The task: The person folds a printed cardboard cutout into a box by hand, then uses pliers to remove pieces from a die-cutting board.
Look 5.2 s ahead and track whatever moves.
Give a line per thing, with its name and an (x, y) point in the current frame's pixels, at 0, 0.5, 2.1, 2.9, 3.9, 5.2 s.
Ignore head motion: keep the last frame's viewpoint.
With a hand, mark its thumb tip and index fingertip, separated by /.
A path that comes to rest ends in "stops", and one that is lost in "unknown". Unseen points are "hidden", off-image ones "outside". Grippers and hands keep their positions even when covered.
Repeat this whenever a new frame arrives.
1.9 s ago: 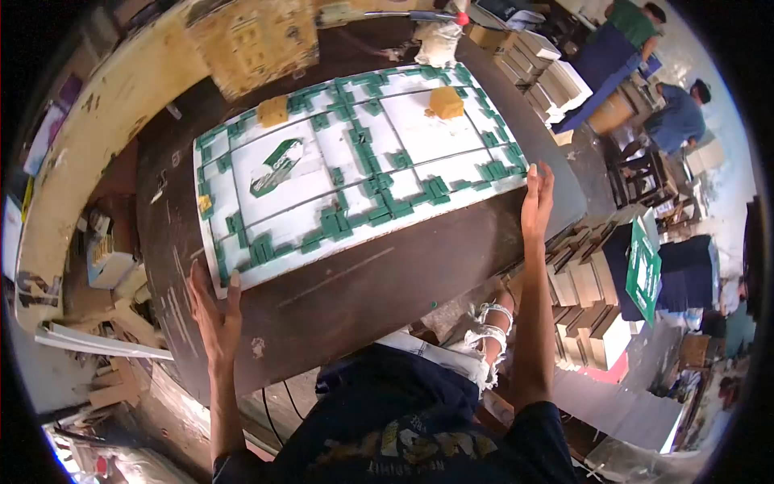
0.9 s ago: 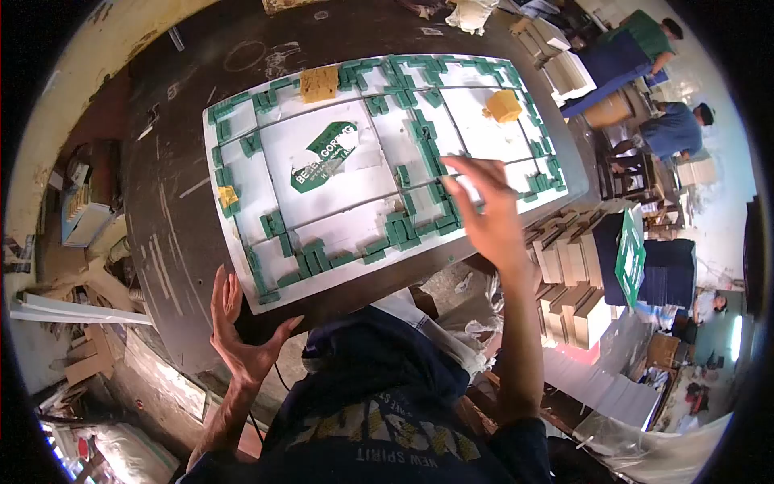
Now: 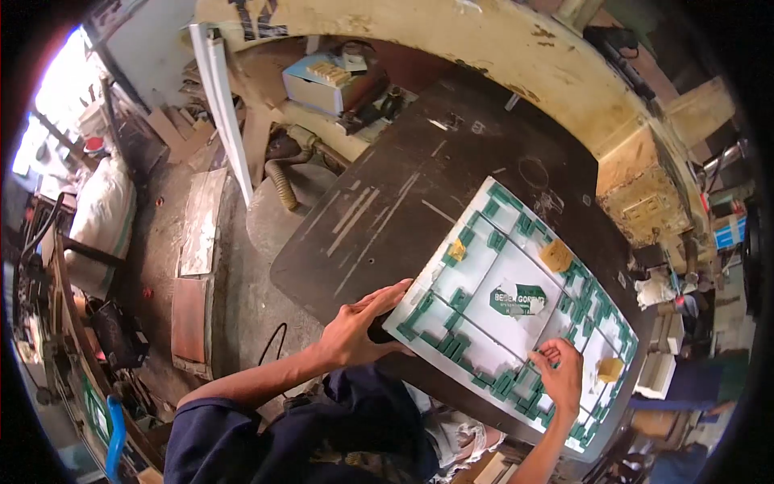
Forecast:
hammer with red and black handle: hidden hidden hidden hidden (579, 365) (558, 381)
left hand: (405, 349)/(407, 280) (364, 203)/(362, 198) (397, 135)/(396, 128) unknown
right hand: (531, 353)/(543, 348) (339, 335)/(341, 321) (304, 308)/(305, 288) unknown

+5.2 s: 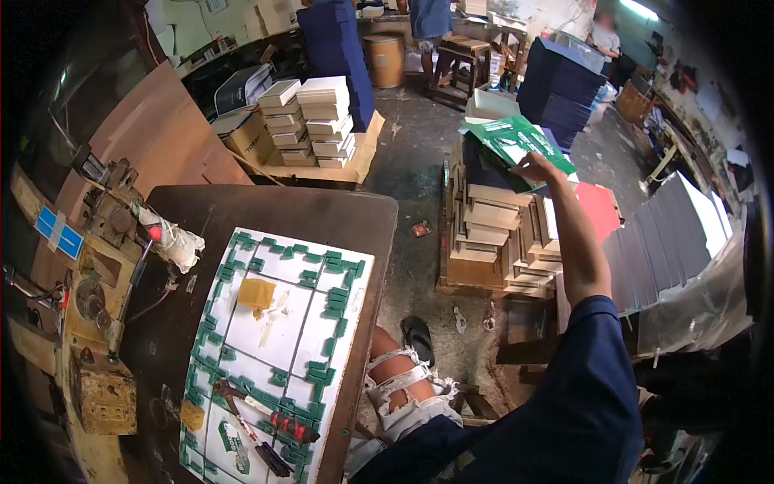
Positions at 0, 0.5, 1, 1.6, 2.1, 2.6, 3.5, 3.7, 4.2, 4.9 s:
green printed Bebek Goreng box cutout: hidden (555, 87) (601, 29) (515, 142) (499, 50) (269, 360) (205, 380) (212, 380) (137, 384) (173, 408)
green printed sheet with a cut-out patch: (518, 142) (518, 142) (518, 142) (535, 151) (515, 40) (259, 407) (505, 144) (484, 171) stops

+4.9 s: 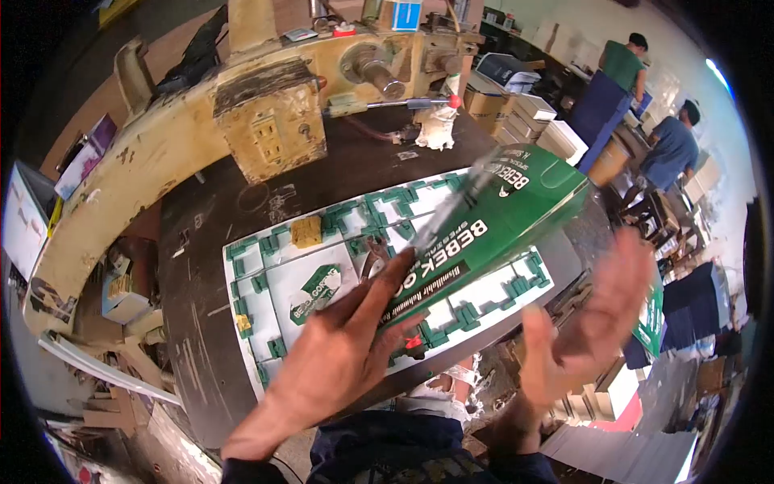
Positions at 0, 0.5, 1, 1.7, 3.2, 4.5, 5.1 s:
green printed Bebek Goreng box cutout: (478, 230) (438, 293) (463, 151) (438, 257) (428, 284) (435, 262) (395, 270)
left hand: (400, 325)/(405, 252) (395, 348)/(426, 301) (300, 195)/(312, 208) (370, 313)/(377, 279) (322, 307)/(328, 280) (400, 317)/(387, 270) (362, 295)/(344, 267)
right hand: (525, 306)/(611, 243) (498, 334)/(513, 320) (665, 317)/(721, 279) (498, 326)/(534, 260) (535, 294)/(532, 278) (431, 294)/(443, 260) (418, 314)/(517, 204)

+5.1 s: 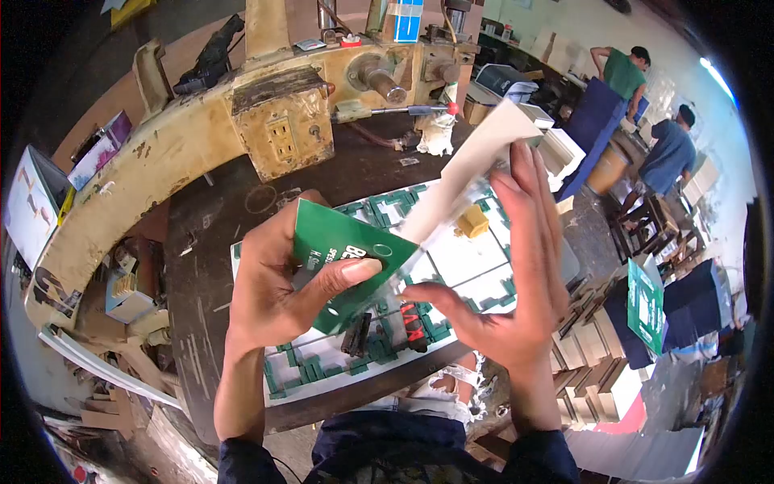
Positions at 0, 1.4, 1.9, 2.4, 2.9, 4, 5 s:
green printed Bebek Goreng box cutout: (399, 236) (395, 256) (410, 298) (376, 327) (379, 197) (367, 279) (383, 245)
left hand: (370, 262)/(353, 238) (321, 286)/(319, 252) (359, 313)/(389, 272) (331, 330)/(360, 300) (358, 218)/(348, 173) (375, 287)/(374, 211) (323, 234)/(312, 216)
right hand: (420, 281)/(498, 169) (459, 269)/(450, 237) (458, 316)/(470, 260) (416, 344)/(401, 290) (575, 219)/(608, 172) (411, 282)/(446, 261) (452, 291)/(482, 236)

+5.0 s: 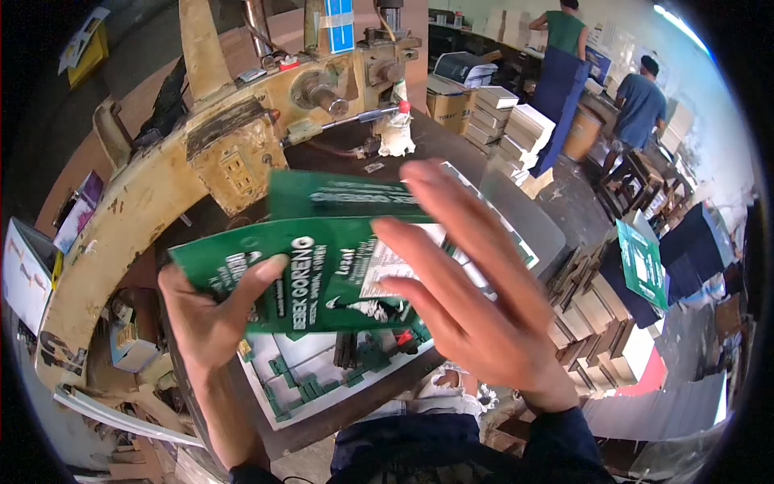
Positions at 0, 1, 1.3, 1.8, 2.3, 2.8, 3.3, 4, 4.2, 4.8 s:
green printed Bebek Goreng box cutout: (333, 260) (313, 319) (286, 326) (243, 282) (235, 285) (233, 294) (247, 271) (274, 258) (279, 269) (292, 289)
left hand: (274, 261)/(262, 246) (157, 317)/(252, 239) (290, 264)/(292, 263) (230, 281)/(213, 259) (270, 309)/(245, 283) (285, 336)/(262, 310) (289, 332)/(265, 302) (315, 353)/(304, 309) (264, 304)/(270, 288) (233, 281)/(232, 239)
right hand: (400, 295)/(410, 236) (383, 303)/(373, 294) (353, 293)/(325, 274) (341, 299)/(339, 267) (290, 324)/(279, 292) (287, 341)/(268, 313) (298, 343)/(272, 320) (305, 326)/(340, 255) (301, 346)/(335, 236) (349, 328)/(339, 260)

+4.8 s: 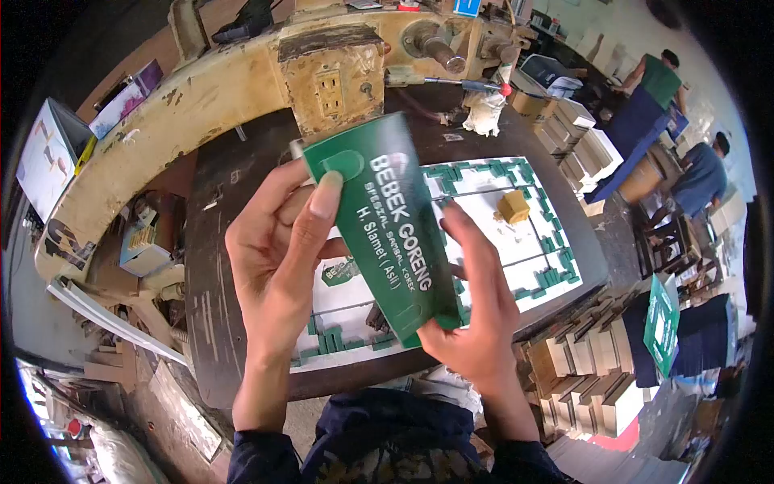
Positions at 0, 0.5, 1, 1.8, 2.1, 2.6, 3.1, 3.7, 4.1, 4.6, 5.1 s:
green printed Bebek Goreng box cutout: (387, 230) (384, 227) (399, 260) (406, 260) (404, 260) (384, 264) (404, 284) (374, 240) (371, 268) (363, 254) (378, 227)
left hand: (326, 198)/(331, 151) (419, 327)/(410, 326) (392, 315)/(389, 315) (387, 326)/(401, 311) (388, 335)/(406, 314) (402, 332)/(429, 306) (344, 351)/(385, 331) (358, 239)/(362, 225) (340, 239)/(342, 246) (344, 251)/(336, 255) (396, 279)/(406, 257)
right hand: (423, 291)/(450, 215) (474, 255)/(481, 252) (436, 319)/(436, 326) (419, 346)/(410, 332) (416, 348)/(409, 337) (417, 334)/(436, 310) (491, 243)/(489, 232) (383, 325)/(441, 237) (439, 306)/(440, 229) (421, 293)/(402, 260) (447, 271)/(459, 242)

